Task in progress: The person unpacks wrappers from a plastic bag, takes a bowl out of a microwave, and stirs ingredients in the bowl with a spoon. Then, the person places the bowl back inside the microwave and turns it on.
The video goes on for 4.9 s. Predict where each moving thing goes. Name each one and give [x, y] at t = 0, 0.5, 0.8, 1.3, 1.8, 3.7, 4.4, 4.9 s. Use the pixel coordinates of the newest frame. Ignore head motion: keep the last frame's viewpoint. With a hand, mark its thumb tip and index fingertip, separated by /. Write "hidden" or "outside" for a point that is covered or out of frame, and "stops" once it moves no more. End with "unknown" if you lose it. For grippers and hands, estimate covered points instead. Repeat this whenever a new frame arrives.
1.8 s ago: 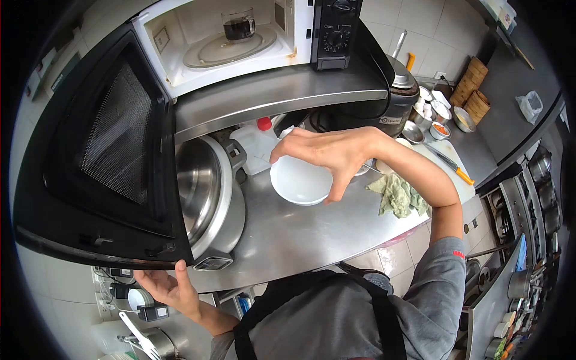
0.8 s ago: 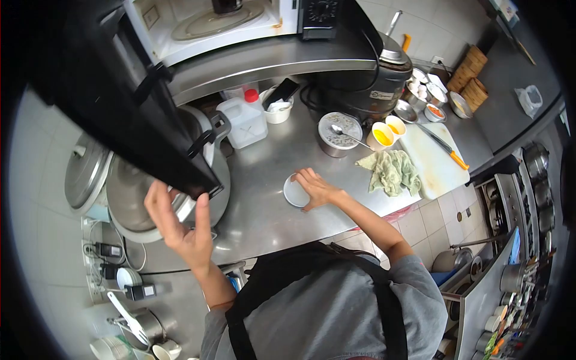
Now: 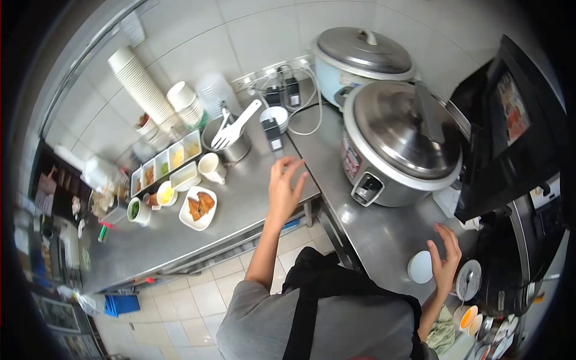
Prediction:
black microwave door: [508, 130] [508, 130] [508, 130] [508, 130] [508, 130] hidden [544, 137] [542, 139]
left hand: [306, 176]/[304, 162] [265, 205]/[262, 194] [227, 234]/[222, 225] [274, 225]/[277, 215] [345, 266]/[354, 260] [475, 243]/[487, 218] [530, 223]/[540, 202] [526, 243]/[539, 218]
right hand: [429, 244]/[438, 226] [414, 228]/[436, 194] [402, 225]/[409, 199] [349, 243]/[353, 235] [405, 272]/[440, 280] [352, 293]/[356, 292] [367, 285]/[372, 280] [372, 294]/[375, 291]

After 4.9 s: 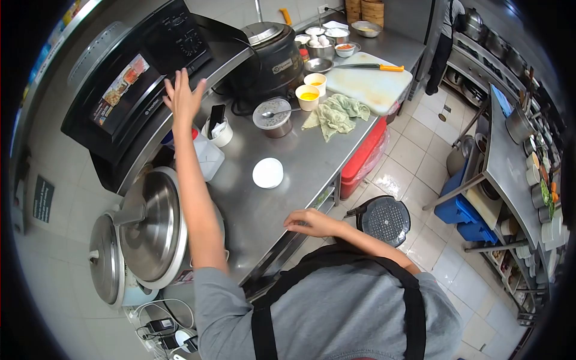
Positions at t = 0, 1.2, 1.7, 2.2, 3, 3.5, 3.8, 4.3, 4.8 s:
small white bowl: [267, 173] [320, 188] [466, 254] [523, 278] hidden hidden hidden hidden hidden
left hand: [204, 80]/[183, 71] [332, 207]/[308, 169] [469, 276]/[482, 237] [522, 290]/[537, 265] unknown
right hand: [290, 228]/[288, 225] [404, 264]/[403, 261] [468, 314]/[468, 311] [526, 298]/[525, 297] unknown

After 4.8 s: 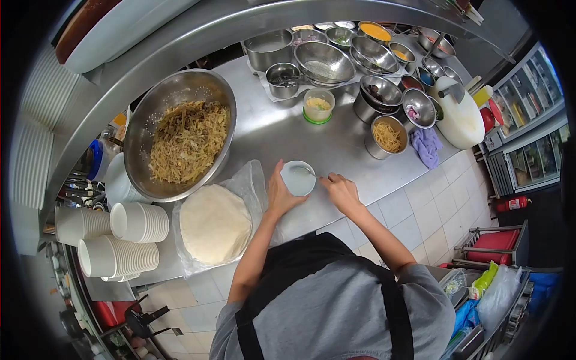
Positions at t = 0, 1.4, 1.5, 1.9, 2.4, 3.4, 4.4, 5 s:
metal spoon: [314, 175] [306, 185] [309, 182] [312, 186] [309, 180] [308, 187] [309, 189] [309, 176]
right hand: [330, 186]/[324, 179] [324, 193]/[318, 189] [326, 188]/[319, 184] [331, 192]/[323, 188] [326, 185]/[319, 181] [329, 194]/[322, 190] [330, 197]/[325, 194] [326, 182]/[322, 179]

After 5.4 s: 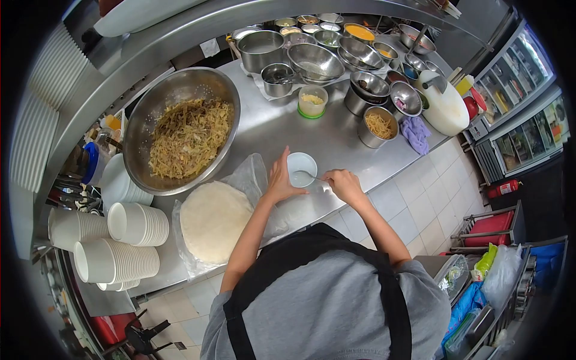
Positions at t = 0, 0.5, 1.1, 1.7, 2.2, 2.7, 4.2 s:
metal spoon: [314, 176] [317, 169] [314, 164] [311, 176] [315, 172] [310, 170] [318, 164]
right hand: [330, 178]/[324, 177] [338, 179]/[334, 175] [331, 172]/[327, 169] [327, 179]/[322, 178] [333, 173]/[329, 173] [326, 172]/[322, 173] [339, 174]/[333, 170]

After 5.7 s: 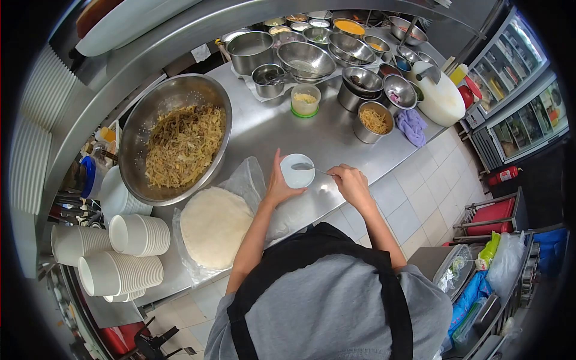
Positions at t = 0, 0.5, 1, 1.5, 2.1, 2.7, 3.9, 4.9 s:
small white bowl: [297, 171] [295, 174] [295, 177] [293, 178] [281, 189] [222, 267] [131, 348] [90, 302]
metal spoon: [315, 169] [306, 175] [312, 177] [309, 183] [290, 176] [227, 274] [124, 349] [84, 303]
left hand: [304, 188]/[278, 149] [304, 190]/[274, 154] [303, 196]/[274, 157] [302, 195]/[274, 157] [296, 204]/[248, 177] [242, 274]/[185, 279] [137, 351]/[120, 356] [93, 307]/[79, 301]
right hand: [336, 177]/[331, 174] [322, 178]/[318, 177] [328, 177]/[322, 178] [329, 183]/[321, 182] [314, 173]/[307, 171] [247, 254]/[239, 258] [123, 341]/[123, 342] [86, 304]/[86, 302]

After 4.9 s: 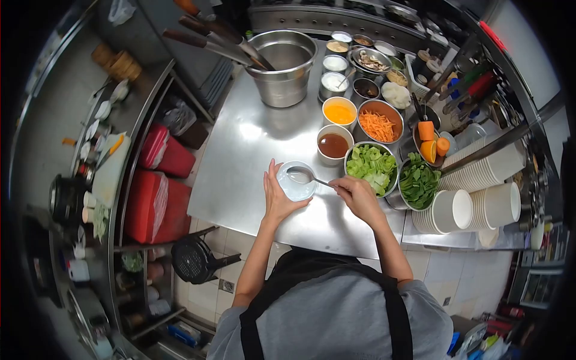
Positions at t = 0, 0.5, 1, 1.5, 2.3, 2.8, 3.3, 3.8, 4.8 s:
small white bowl: [296, 181] [296, 166] stops
metal spoon: [314, 179] [310, 164] [373, 40] [396, 47] [392, 53] [390, 57] [389, 57] [386, 53] [392, 54]
left hand: [309, 197]/[271, 161] [305, 181]/[275, 143] [300, 171]/[270, 133] [268, 169]/[240, 160] [277, 169]/[248, 158] stops
right hand: [338, 189]/[334, 184] [329, 184]/[325, 172] [393, 68]/[387, 61] [401, 55]/[400, 54] [400, 53]/[398, 52] [395, 59]/[393, 58] [395, 57]/[393, 58] [394, 58]/[394, 58] [401, 57]/[399, 56]

